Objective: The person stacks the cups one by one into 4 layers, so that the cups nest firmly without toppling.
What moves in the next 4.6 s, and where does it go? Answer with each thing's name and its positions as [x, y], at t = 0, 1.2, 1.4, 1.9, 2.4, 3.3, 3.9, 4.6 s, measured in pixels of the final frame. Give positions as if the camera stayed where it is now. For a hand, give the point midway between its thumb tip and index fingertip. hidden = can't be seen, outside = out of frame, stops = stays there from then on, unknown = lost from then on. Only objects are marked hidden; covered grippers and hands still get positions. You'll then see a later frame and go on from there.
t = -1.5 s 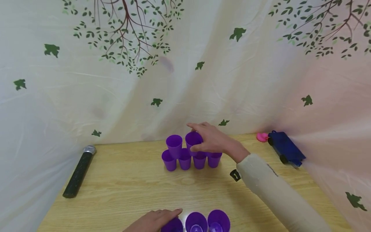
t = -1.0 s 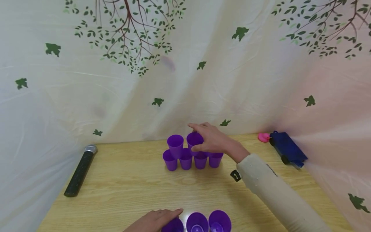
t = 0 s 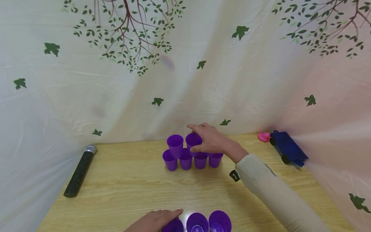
right hand: [189, 137] [188, 137] [189, 138] [189, 137] [189, 137] [214, 170] [216, 217] [212, 225]

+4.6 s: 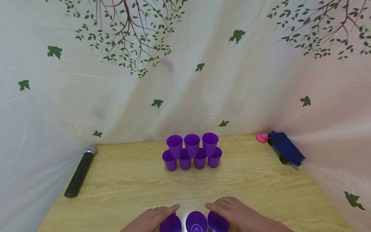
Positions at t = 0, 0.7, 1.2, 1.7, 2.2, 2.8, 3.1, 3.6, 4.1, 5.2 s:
purple plastic cup: [170, 225] [170, 223] [168, 218] [167, 214] [167, 208] [165, 200] [165, 193] [165, 183] [166, 176] [166, 180]
purple plastic cup: [218, 222] [219, 223] [220, 221] [222, 214] [222, 208] [221, 195] [219, 187] [219, 176] [218, 162] [207, 130]
left hand: [177, 221] [176, 219] [173, 211] [172, 207] [170, 201] [169, 192] [168, 185] [169, 176] [171, 169] [170, 172]
right hand: [211, 222] [212, 222] [212, 220] [216, 211] [216, 204] [216, 190] [214, 182] [214, 169] [213, 155] [202, 120]

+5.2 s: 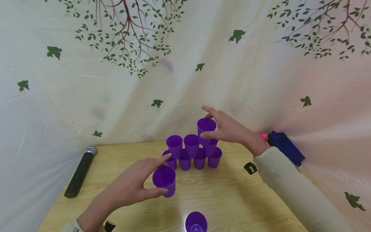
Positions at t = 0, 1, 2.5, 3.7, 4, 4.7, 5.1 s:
purple plastic cup: [165, 180] [164, 179] [163, 175] [174, 132] [176, 130] [180, 129] [182, 129]
left hand: [169, 172] [167, 172] [167, 168] [178, 123] [180, 120] [186, 119] [187, 119]
right hand: [202, 120] [199, 119] [198, 118] [216, 123] [218, 126] [215, 128] [216, 129]

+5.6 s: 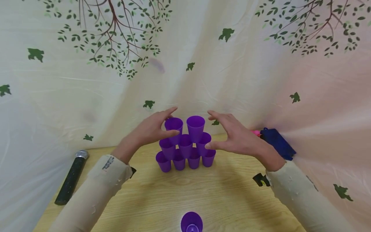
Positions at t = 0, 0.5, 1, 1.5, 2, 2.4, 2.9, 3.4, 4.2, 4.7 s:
purple plastic cup: [191, 223] [191, 223] [191, 223] [191, 223] [191, 223] [191, 223] [190, 225] [191, 219] [198, 174] [188, 138]
left hand: [179, 120] [179, 120] [179, 120] [179, 120] [160, 124] [143, 157] [139, 180] [143, 188] [153, 198] [155, 201]
right hand: [207, 128] [206, 128] [206, 129] [207, 129] [207, 156] [187, 217] [185, 225] [186, 217] [195, 167] [185, 125]

